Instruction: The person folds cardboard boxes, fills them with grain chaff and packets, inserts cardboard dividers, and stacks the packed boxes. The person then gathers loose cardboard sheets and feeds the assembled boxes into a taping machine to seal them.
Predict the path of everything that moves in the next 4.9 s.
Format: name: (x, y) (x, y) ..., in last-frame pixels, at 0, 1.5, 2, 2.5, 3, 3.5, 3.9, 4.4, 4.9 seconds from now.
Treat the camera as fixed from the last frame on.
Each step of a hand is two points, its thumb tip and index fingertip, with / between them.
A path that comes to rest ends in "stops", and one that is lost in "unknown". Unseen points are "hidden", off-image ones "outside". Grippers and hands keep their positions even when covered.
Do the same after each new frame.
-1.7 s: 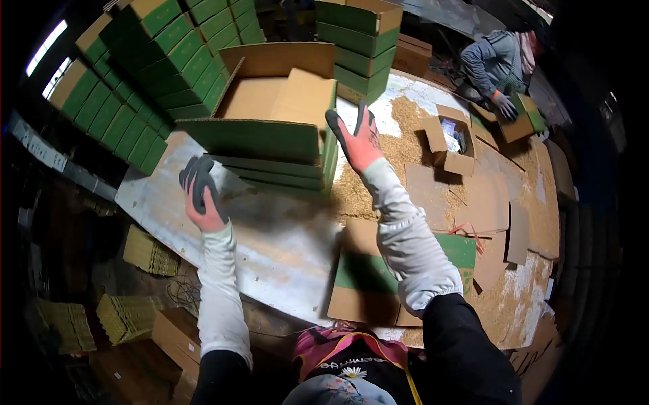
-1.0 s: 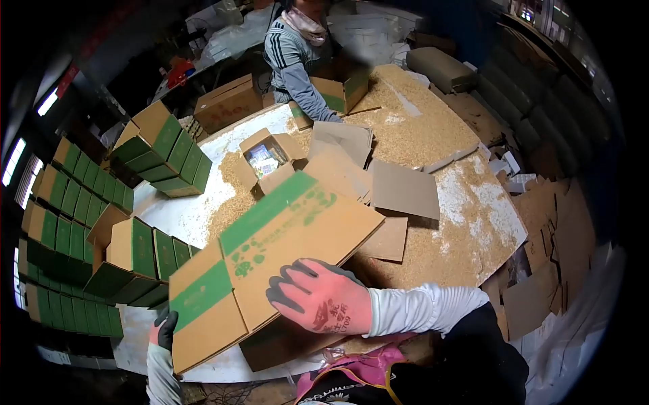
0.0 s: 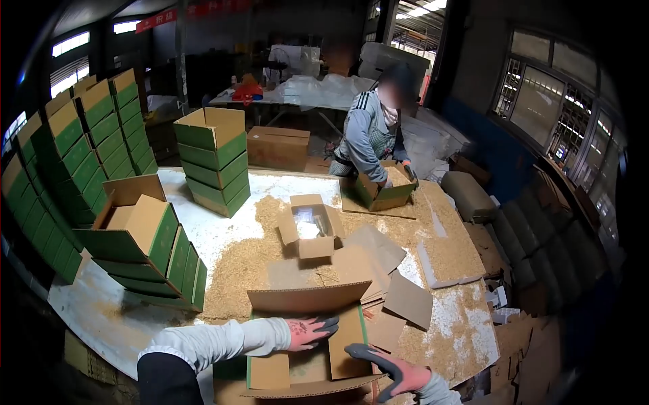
green and brown cardboard box: (307, 344) (304, 356) (294, 358) (315, 372) (336, 347) stops
white foam tray of chaff: (449, 261) (449, 255) (440, 267) (316, 314) (331, 349) (329, 344) (329, 344) (329, 344) hidden
cardboard divider sheet: (291, 274) (291, 274) (291, 274) (291, 274) (291, 274) (291, 274) (296, 290) (279, 278) (388, 332)
small printed packet: hidden hidden hidden hidden hidden hidden (317, 207) (342, 307) hidden
left hand: (313, 346)/(333, 330) (252, 327)/(235, 316) (243, 332)/(233, 320) (262, 300)/(275, 294) (288, 322)/(281, 303) (282, 265)/(277, 255) (285, 269)/(279, 258) (265, 243)/(264, 240) (312, 349)/(327, 341)
right hand: (382, 383)/(365, 347) (451, 267)/(454, 279) (470, 271)/(471, 268) (370, 345)/(378, 315) (374, 348)/(381, 342) (311, 227)/(306, 215) (322, 211)/(318, 203) (363, 320)/(356, 295) (425, 352)/(434, 329)

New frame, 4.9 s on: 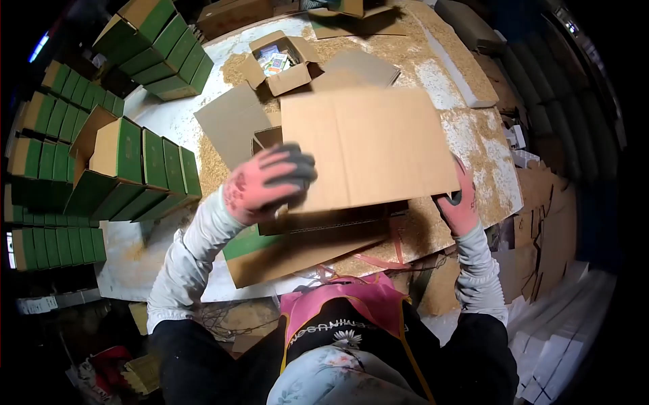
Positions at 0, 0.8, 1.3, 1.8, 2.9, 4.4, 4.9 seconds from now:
green and brown cardboard box: (324, 215) (327, 169) (80, 107) (80, 163) stops
green and brown cardboard box: (294, 248) (294, 248) (294, 248) (294, 248) (270, 190) (266, 198) (266, 204)
white foam tray of chaff: hidden hidden hidden (470, 77) (470, 77) (470, 77) (465, 100)
cardboard divider sheet: (367, 150) (328, 178) (58, 126) hidden hidden hidden hidden
left hand: (268, 192)/(277, 176) (294, 202)/(268, 186) (75, 218)/(72, 220) (194, 234)/(184, 230) (175, 179)/(173, 154) (199, 216)/(192, 200) unknown
right hand: (432, 183)/(439, 148) (367, 181)/(373, 161) (98, 103)/(106, 79) (212, 182)/(214, 149) (339, 238)/(331, 228) (309, 178)/(325, 165) unknown

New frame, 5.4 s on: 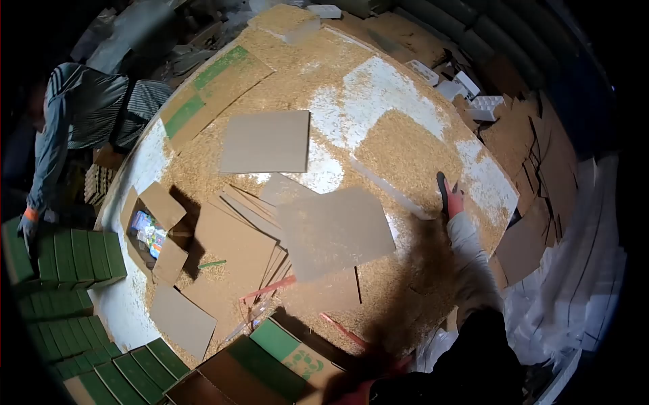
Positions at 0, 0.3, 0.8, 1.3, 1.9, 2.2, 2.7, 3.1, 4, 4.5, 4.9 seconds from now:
green and brown cardboard box: (91, 390) (91, 390) (91, 390) (91, 390) (91, 390) (91, 390) (91, 390) (91, 390) (91, 390) (107, 394) (128, 384)
green and brown cardboard box: (239, 395) (242, 390) (246, 377) (266, 388) (258, 397) (254, 392) (254, 392) (254, 392) outside hidden hidden
white foam tray of chaff: (396, 138) (398, 142) (205, 357) (244, 399) (255, 392) (256, 389) (256, 389) (256, 389) hidden hidden hidden
cardboard divider sheet: (182, 322) (182, 322) (182, 322) (182, 322) (182, 322) (181, 319) (160, 364) outside (222, 377) hidden hidden
small printed packet: hidden hidden hidden hidden hidden (117, 267) (83, 340) outside hidden hidden hidden

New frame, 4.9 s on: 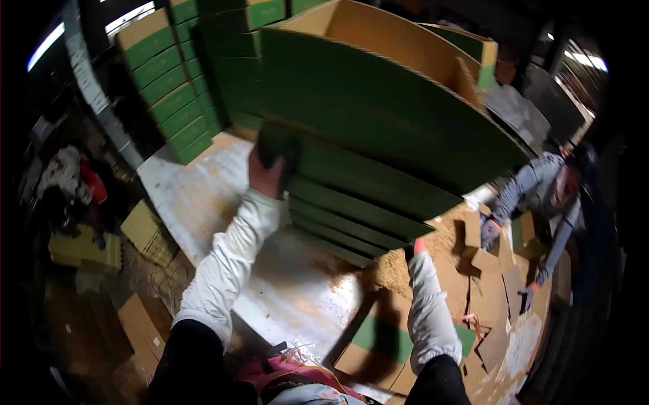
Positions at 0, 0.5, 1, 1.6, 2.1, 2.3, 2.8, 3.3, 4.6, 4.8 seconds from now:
green and brown cardboard box: (355, 182) (238, 140) (215, 88) hidden hidden hidden hidden hidden hidden hidden
green and brown cardboard box: (385, 101) (242, 68) (204, 60) hidden hidden hidden hidden hidden hidden hidden
stack of green boxes: (350, 202) (243, 165) (217, 109) (237, 116) stops
pile of loose cardboard sheets: (477, 299) (477, 299) (477, 299) (477, 299) (487, 313) (497, 302) (505, 293) (515, 290) (534, 315) (535, 351)
left hand: (279, 159)/(264, 130) (162, 121)/(165, 115) (188, 99)/(187, 96) (389, 219)/(395, 213) (441, 266)/(424, 258) (461, 275)/(450, 281) (476, 274)/(463, 278) (497, 278)/(491, 282) (492, 317)/(483, 313) (494, 338)/(489, 332)
right hand: (419, 214)/(410, 208) (301, 190)/(287, 194) (228, 153)/(235, 149) (472, 356)/(474, 358) (504, 343)/(503, 341) (506, 325)/(503, 324) (513, 312)/(511, 310) (507, 306)/(507, 303) (517, 346)/(520, 342) (507, 377)/(512, 371)

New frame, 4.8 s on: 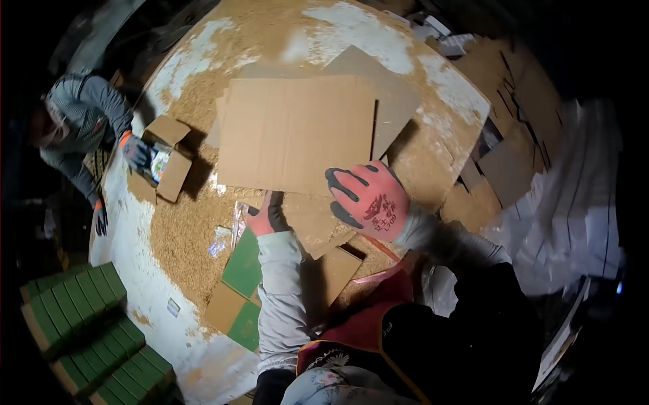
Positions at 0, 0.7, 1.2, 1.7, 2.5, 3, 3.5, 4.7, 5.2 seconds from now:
pile of loose cardboard sheets: (304, 137) (527, 210) (566, 122) hidden hidden hidden hidden hidden hidden
bundle of flattened green and brown boxes: (259, 289) (259, 289) (259, 289) (273, 293) (284, 303) (414, 282) (450, 201) (493, 199) (486, 214)
red plastic strap: (380, 253) (380, 253) (380, 253) (380, 253) (380, 253) (380, 253) (329, 164) (237, 72) (237, 72)
clear plastic strip: hidden hidden hidden (217, 200) (217, 200) (216, 190) (335, 137) (369, 131) (369, 131)
left hand: (272, 188)/(264, 185) (482, 204)/(476, 199) (536, 151)/(531, 149) (227, 331)/(217, 336) (282, 347)/(287, 337) (234, 228)/(218, 231) (339, 172)/(338, 156) (213, 121)/(189, 132) (381, 178)/(369, 168)
right hand: (348, 207)/(342, 191) (483, 313)/(493, 305) (503, 291)/(504, 283) (411, 295)/(404, 291) (356, 290)/(350, 279) (464, 308)/(458, 294) (505, 245)/(500, 235) (510, 221)/(504, 212) (514, 233)/(508, 224)

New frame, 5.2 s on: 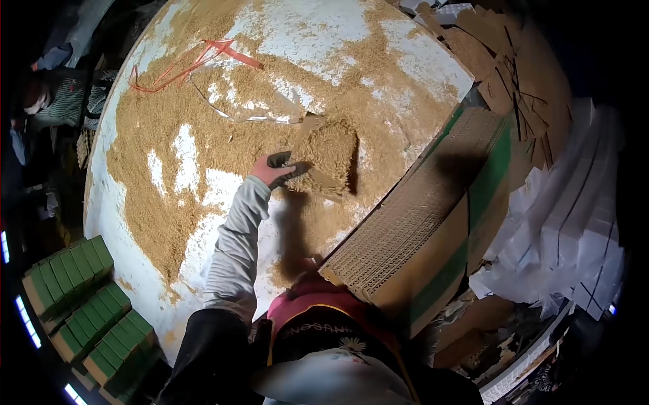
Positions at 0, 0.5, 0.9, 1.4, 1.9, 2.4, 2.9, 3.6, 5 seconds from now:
bundle of flattened green and brown boxes: (426, 223) (456, 241) (460, 232) (170, 281) (183, 347) (150, 285) (336, 25) (208, 237) (487, 64)
left hand: (297, 167)/(292, 153) (492, 83)/(486, 79) (437, 194)/(429, 153) (187, 336)/(178, 309) (200, 370)/(202, 364) (166, 304)/(169, 294) (309, 54)/(310, 54) (216, 301)/(219, 286) (447, 68)/(450, 65)
right hand: (471, 250)/(468, 236) (468, 270)/(467, 257) (448, 235)/(446, 222) (236, 269)/(233, 249) (222, 308)/(218, 296) (274, 302)/(271, 290) (444, 230)/(436, 221) (406, 248)/(400, 240) (472, 216)/(466, 202)

